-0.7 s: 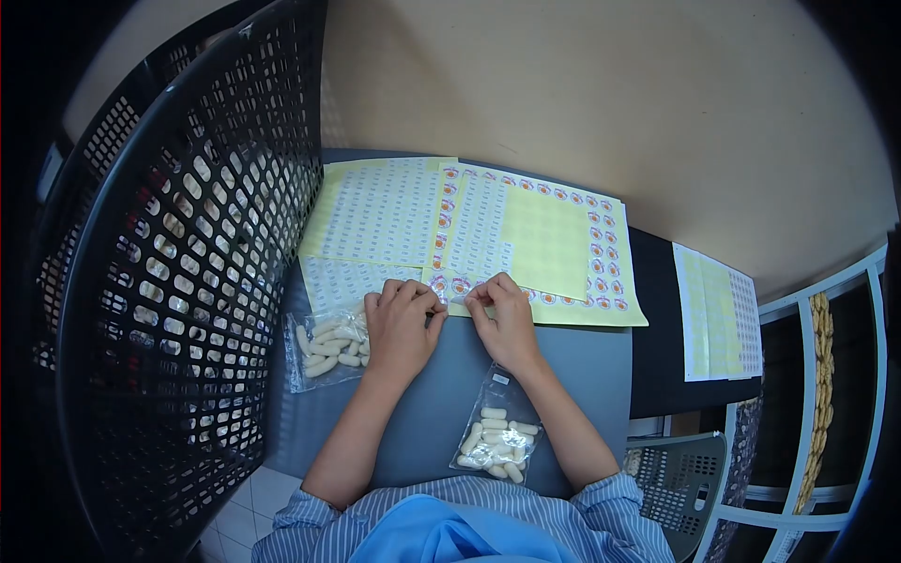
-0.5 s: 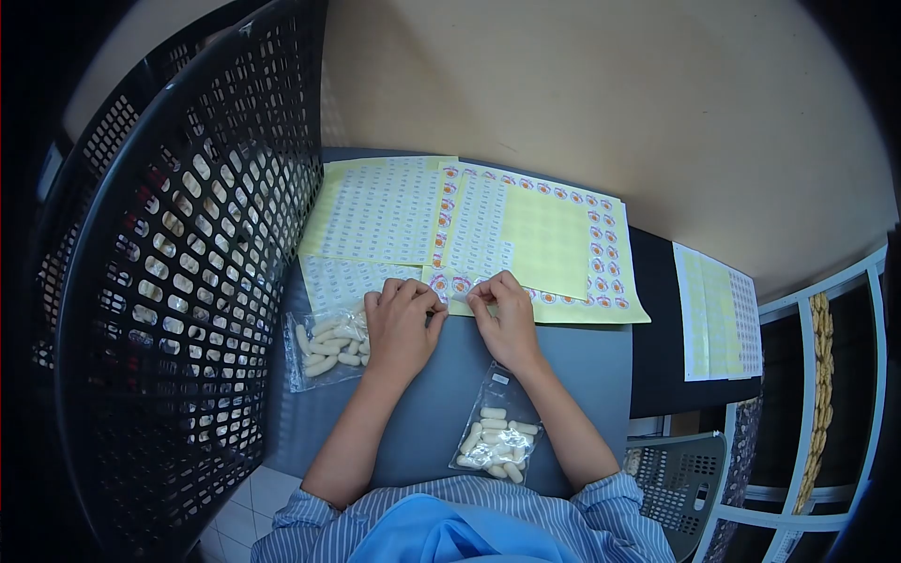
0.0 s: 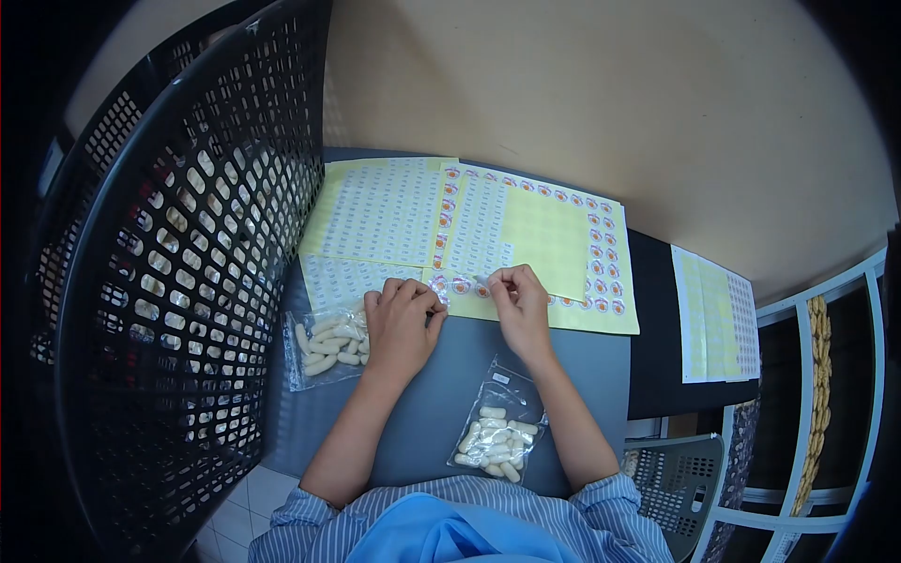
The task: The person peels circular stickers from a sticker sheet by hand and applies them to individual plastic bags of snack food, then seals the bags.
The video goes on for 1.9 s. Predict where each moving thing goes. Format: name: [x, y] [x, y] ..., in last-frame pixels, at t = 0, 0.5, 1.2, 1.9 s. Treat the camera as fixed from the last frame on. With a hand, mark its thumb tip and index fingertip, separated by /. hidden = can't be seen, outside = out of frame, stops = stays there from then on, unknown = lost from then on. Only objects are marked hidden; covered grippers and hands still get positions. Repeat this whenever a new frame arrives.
clear plastic bag of white snacks: [498, 428] [498, 428] [529, 391] [523, 388]
round red and white sticker: [487, 281] [535, 395] [543, 391] [529, 389]
left hand: [440, 316]/[437, 309] [471, 328]/[471, 316] [524, 396]/[532, 358] [522, 395]/[529, 361]
right hand: [490, 282]/[491, 285] [552, 392]/[550, 390] [552, 398]/[560, 390] [541, 399]/[540, 390]

